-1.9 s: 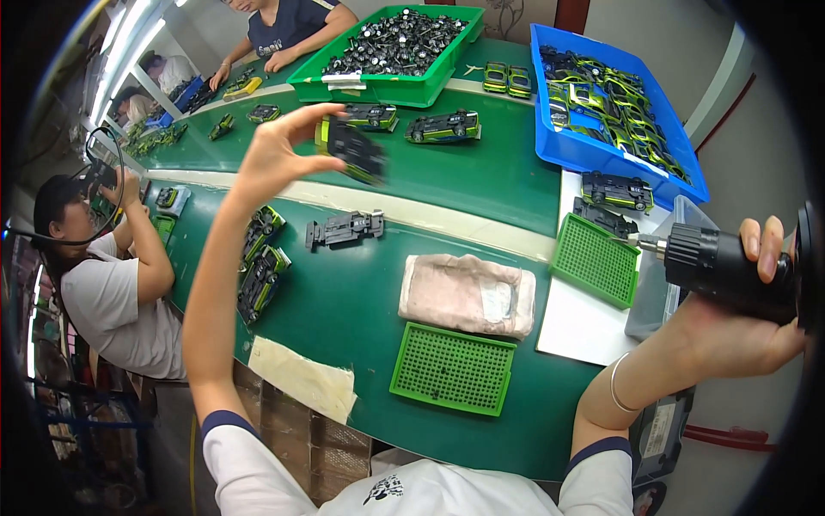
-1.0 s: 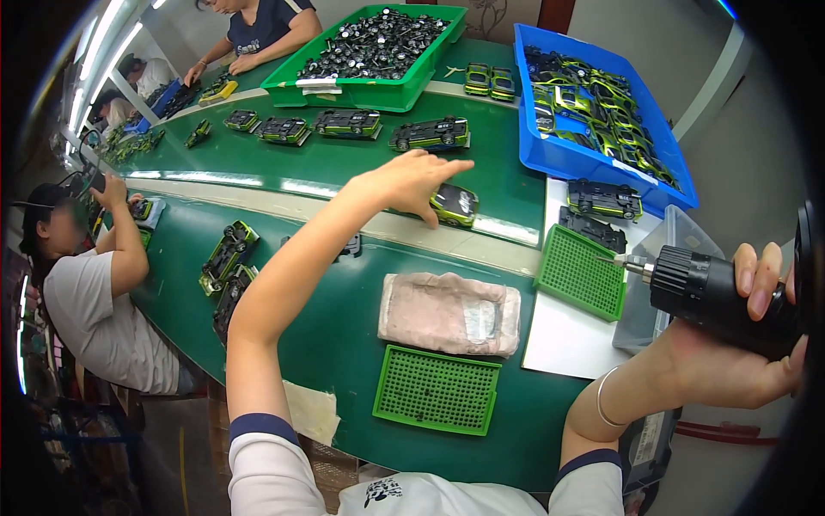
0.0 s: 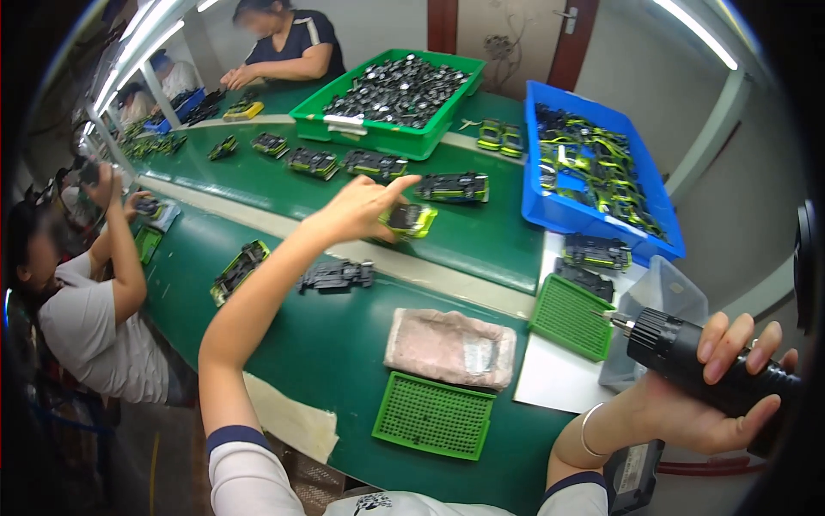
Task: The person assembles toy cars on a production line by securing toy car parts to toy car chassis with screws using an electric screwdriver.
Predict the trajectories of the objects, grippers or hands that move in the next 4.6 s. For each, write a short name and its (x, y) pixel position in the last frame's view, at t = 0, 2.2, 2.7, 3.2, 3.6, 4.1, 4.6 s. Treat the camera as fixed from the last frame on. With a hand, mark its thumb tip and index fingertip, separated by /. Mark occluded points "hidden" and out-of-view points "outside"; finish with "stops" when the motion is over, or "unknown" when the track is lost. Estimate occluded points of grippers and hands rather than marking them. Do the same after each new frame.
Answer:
black electric screwdriver: (703, 361) (690, 337) (691, 337) (693, 338) (694, 338) (652, 326) (562, 401)
lime green and black toy car: (405, 221) (437, 245) (345, 199) (223, 250) stops
lime green and black toy car: (451, 188) (451, 188) (451, 188) (451, 188) (490, 199) (462, 345) (438, 366)
left hand: (382, 234)/(408, 176) (417, 252)/(463, 192) (330, 224)/(341, 165) (255, 224)/(247, 190) (473, 215)/(477, 185) (437, 352)/(450, 324) (437, 361)/(445, 337)

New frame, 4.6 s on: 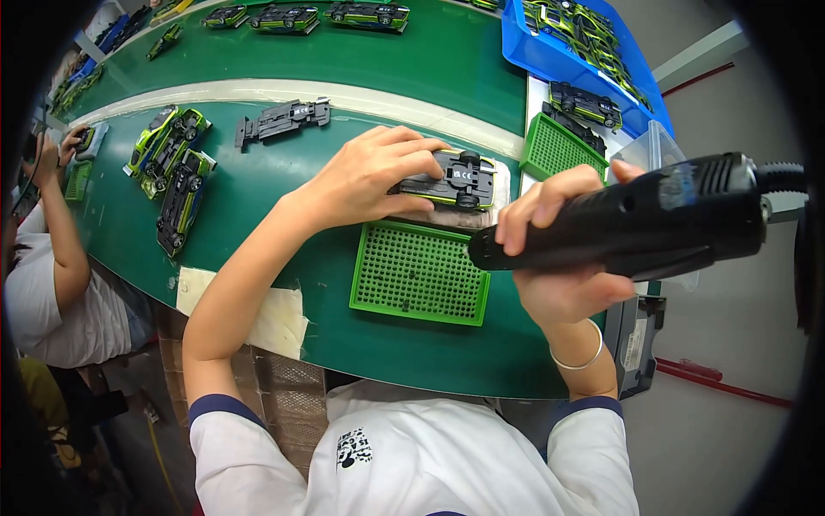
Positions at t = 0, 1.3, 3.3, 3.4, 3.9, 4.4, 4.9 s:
black electric screwdriver: (625, 226) (586, 209) (573, 214) (571, 214) (645, 195) (473, 22) (432, 2)
lime green and black toy car: (445, 181) (449, 174) (450, 183) (447, 186) (431, 170) (433, 176) (414, 179)
left hand: (420, 205)/(429, 173) (431, 211)/(467, 168) (433, 217)/(460, 150) (437, 221)/(463, 148) (403, 206)/(424, 137) (403, 209)/(426, 139) (390, 208)/(413, 148)
right hand: (649, 311)/(612, 142) (581, 311)/(558, 142) (573, 319)/(540, 154) (567, 311)/(539, 156) (709, 322)/(660, 85) (532, 18)/outside (429, 38)/outside

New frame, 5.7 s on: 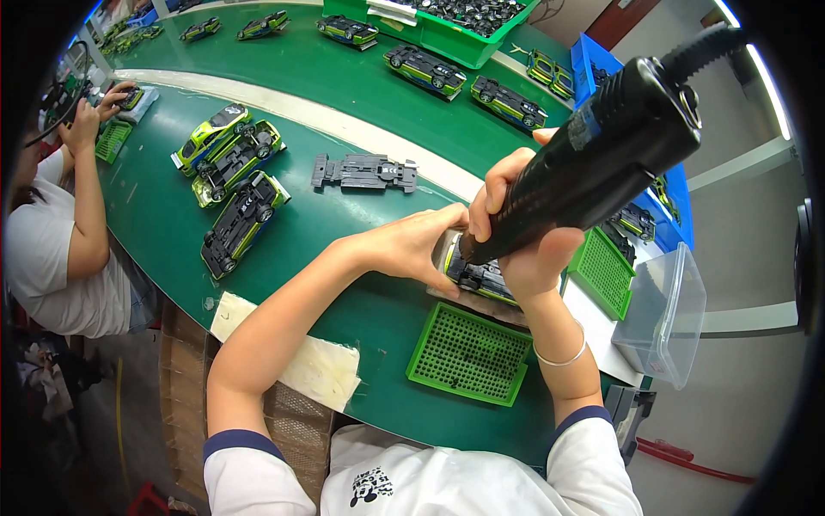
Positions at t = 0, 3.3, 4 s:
black electric screwdriver: (586, 165) hidden (741, 350)
lime green and black toy car: (485, 275) (183, 356) (183, 356)
lime green and black toy car: (508, 102) (508, 102) (553, 126)
left hand: (451, 297)/(472, 239) (123, 226)/(115, 230) (512, 130)/(528, 107)

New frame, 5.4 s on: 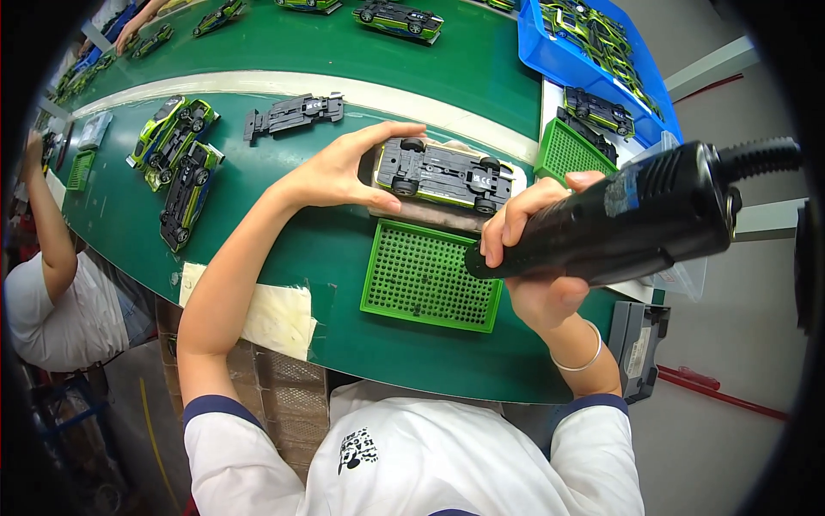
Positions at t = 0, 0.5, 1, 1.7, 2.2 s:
black electric screwdriver: (606, 222) (642, 141) outside (524, 7) (539, 35)
lime green and black toy car: (445, 175) (440, 176) (429, 182) (444, 183) (444, 183)
left hand: (399, 217)/(423, 125) (405, 208)/(426, 145) (405, 209)/(416, 154) (414, 167)/(403, 151) (432, 164)/(419, 152)
right hand: (585, 287)/(528, 210) (727, 336)/(665, 26) (463, 34)/outside (575, 38)/outside (596, 67)/outside

